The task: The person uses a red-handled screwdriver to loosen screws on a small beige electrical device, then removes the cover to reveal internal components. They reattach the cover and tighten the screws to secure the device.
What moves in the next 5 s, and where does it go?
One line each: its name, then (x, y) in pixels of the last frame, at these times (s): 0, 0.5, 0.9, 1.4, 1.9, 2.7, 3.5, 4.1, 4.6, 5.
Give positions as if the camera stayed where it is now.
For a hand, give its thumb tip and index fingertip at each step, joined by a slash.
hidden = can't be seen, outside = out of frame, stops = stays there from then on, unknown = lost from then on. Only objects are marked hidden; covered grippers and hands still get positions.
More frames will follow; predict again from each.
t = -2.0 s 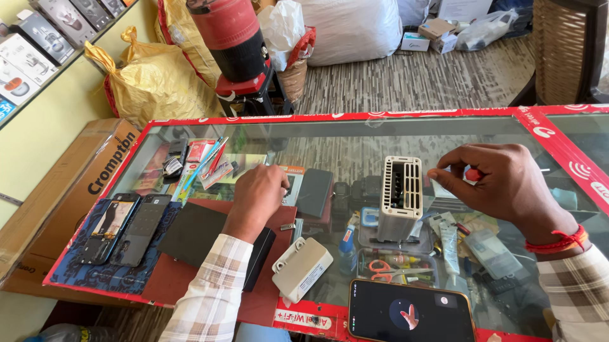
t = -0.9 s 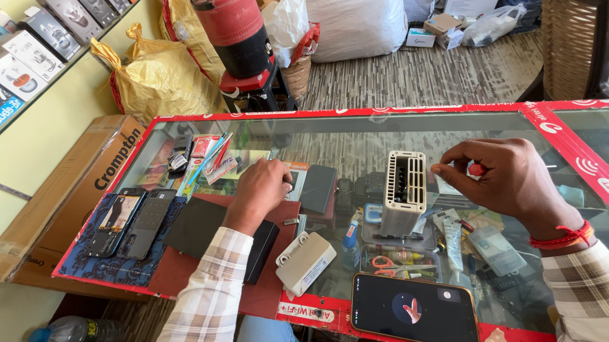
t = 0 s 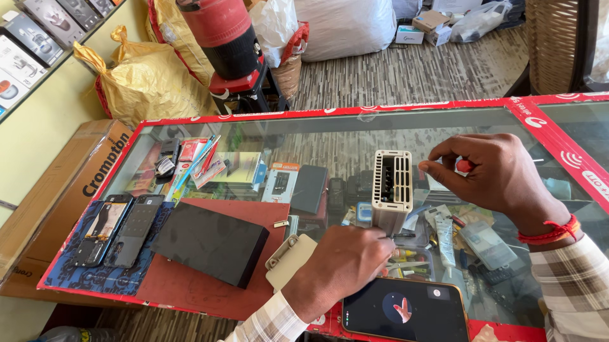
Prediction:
red-handled screwdriver: (464, 166) (463, 165) (464, 167) (464, 166) (521, 137) (560, 79) (517, 95) (503, 92) (423, 112) (422, 102)
left hand: (391, 259)/(388, 254) (398, 207)/(394, 198) (406, 216)/(404, 205) (395, 216)/(404, 200) (391, 220)/(404, 207) (414, 223)/(386, 156) (416, 220)/(384, 153) (414, 219)/(382, 153) (412, 218)/(382, 153) (419, 221)/(410, 175)
right hand: (424, 169)/(435, 162) (423, 167)/(434, 160) (426, 167)/(436, 160) (425, 167)/(437, 159) (530, 134)/(505, 116) outside/(562, 65) outside/(517, 92) (568, 1)/(495, 82) (424, 79)/(412, 66) (441, 42)/(398, 43)

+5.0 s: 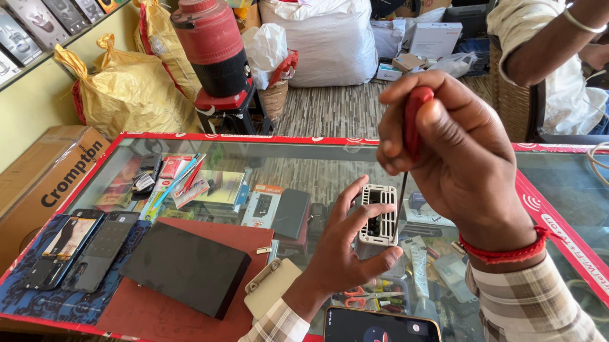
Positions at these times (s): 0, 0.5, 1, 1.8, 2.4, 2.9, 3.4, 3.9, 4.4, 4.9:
red-handled screwdriver: (411, 147) (421, 137) (422, 161) (420, 138) (430, 132) (419, 141) (414, 137) (403, 148) (419, 142) (418, 135)
right hand: (431, 98)/(392, 93) (445, 114)/(411, 104) (453, 142)/(420, 128) (463, 112)/(410, 102) (465, 101)/(422, 131) (464, 95)/(402, 112) (454, 113)/(405, 105) (463, 119)/(391, 105) (446, 123)/(409, 128) (437, 128)/(409, 120)

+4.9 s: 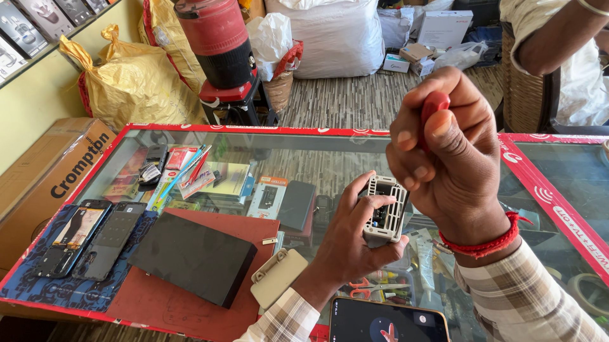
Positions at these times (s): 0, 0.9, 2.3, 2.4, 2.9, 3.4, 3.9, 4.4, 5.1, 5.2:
beige electrical device: (384, 212) (382, 213) (365, 200) (365, 200) (375, 206) (384, 215) stops
red-handled screwdriver: (429, 123) (436, 187) (408, 250) (404, 251) (447, 186) (431, 171) (440, 169) (439, 172) (485, 80) (497, 76)
left hand: (404, 241)/(391, 198) (409, 253)/(383, 199) (400, 238)/(361, 183) (400, 238)/(361, 182) (406, 252)/(373, 188) (410, 268)/(385, 197) (414, 268)/(388, 197) (413, 267)/(388, 198) (413, 263)/(385, 197) (412, 259)/(382, 190)
right hand: (449, 116)/(419, 108) (410, 191)/(410, 186) (398, 262)/(392, 253) (394, 266)/(387, 257) (417, 201)/(416, 192) (408, 191)/(403, 186) (415, 189)/(410, 182) (413, 186)/(406, 177) (541, 39)/(511, 36) (548, 35)/(517, 36)

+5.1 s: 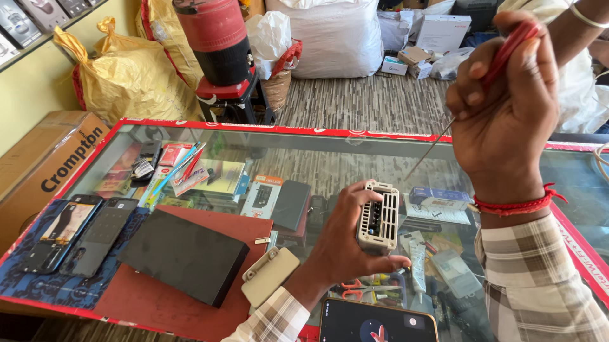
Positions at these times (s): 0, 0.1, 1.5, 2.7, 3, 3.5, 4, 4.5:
red-handled screwdriver: (481, 85) (493, 82) (457, 95) (432, 103) (432, 104) stops
left hand: (405, 265)/(379, 199) (404, 262)/(376, 192) (396, 250)/(377, 190) stops
right hand: (536, 47)/(506, 43) (543, 43)/(512, 43) (493, 59)/(472, 55) (467, 57)/(437, 66) (444, 67)/(454, 64) (442, 67)/(450, 81) (458, 66)/(447, 74) (476, 61)/(438, 78)

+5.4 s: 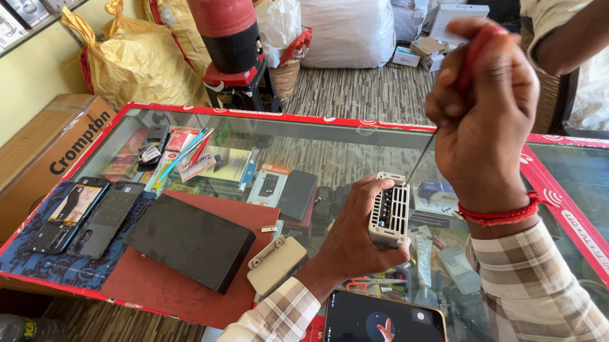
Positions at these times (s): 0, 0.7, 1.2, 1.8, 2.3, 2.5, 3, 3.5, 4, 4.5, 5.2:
beige electrical device: (388, 210) (388, 210) (361, 201) (368, 208) (388, 236) (389, 234) (372, 197) (370, 181) (292, 167) (323, 167) (299, 166)
beige end cover with mounting holes: (277, 264) (277, 264) (277, 264) (277, 264) (277, 264) (277, 264) (277, 264) (277, 264) (277, 264) (277, 264) (320, 263)
red-handled screwdriver: (462, 87) (477, 95) (472, 147) (430, 205) (434, 226) (434, 226) (449, 205) (449, 199) (374, 214) (385, 200) (344, 248)
left hand: (403, 242)/(389, 183) (403, 240)/(388, 182) (369, 198)/(345, 162) (330, 176)/(360, 166) (337, 184)/(398, 185) (341, 181)/(400, 186) (319, 174)/(357, 165) (346, 182)/(334, 150) (256, 213)/(241, 156) (336, 227)/(262, 160) (231, 188)/(277, 141)
right hand: (508, 42)/(461, 49) (524, 53)/(496, 54) (416, 165)/(431, 134) (399, 231)/(401, 195) (400, 273)/(404, 181) (400, 273)/(409, 173) (404, 215)/(423, 161) (407, 220)/(426, 156) (360, 216)/(356, 207) (333, 271)/(315, 235) (335, 274)/(324, 247)

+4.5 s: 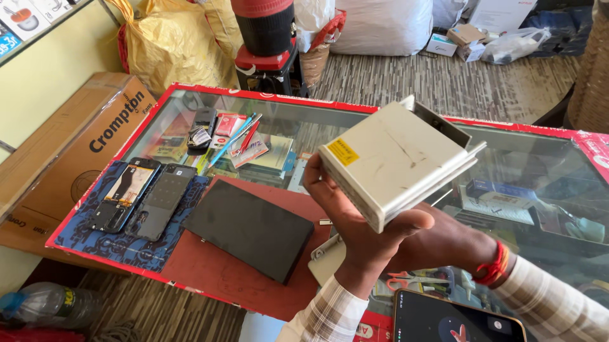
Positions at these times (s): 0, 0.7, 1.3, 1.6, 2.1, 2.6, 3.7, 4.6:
beige electrical device: (398, 161) (357, 158) (393, 168) (393, 171) (411, 175) (427, 178) (442, 181) (444, 188)
beige end cover with mounting holes: (326, 258) (375, 259) (515, 167) (471, 182) (478, 180) (503, 192) (527, 190) (539, 198)
red-handled screwdriver: (441, 198) (393, 244) (565, 208) (511, 214) (516, 211) (517, 208) (544, 214) (554, 218)
left hand: (419, 226)/(323, 151) (290, 177)/(332, 131) (334, 154)/(390, 153) (348, 158)/(399, 159) (364, 160)/(404, 162) (399, 172)/(417, 162) (428, 222)/(394, 135) (454, 233)/(402, 145)
right hand: (381, 266)/(361, 229) (384, 269)/(372, 241) (505, 196)/(538, 165) (456, 216)/(487, 181) (462, 212)/(494, 176) (469, 196)/(497, 184) (506, 250)/(487, 154) (518, 261)/(502, 157)

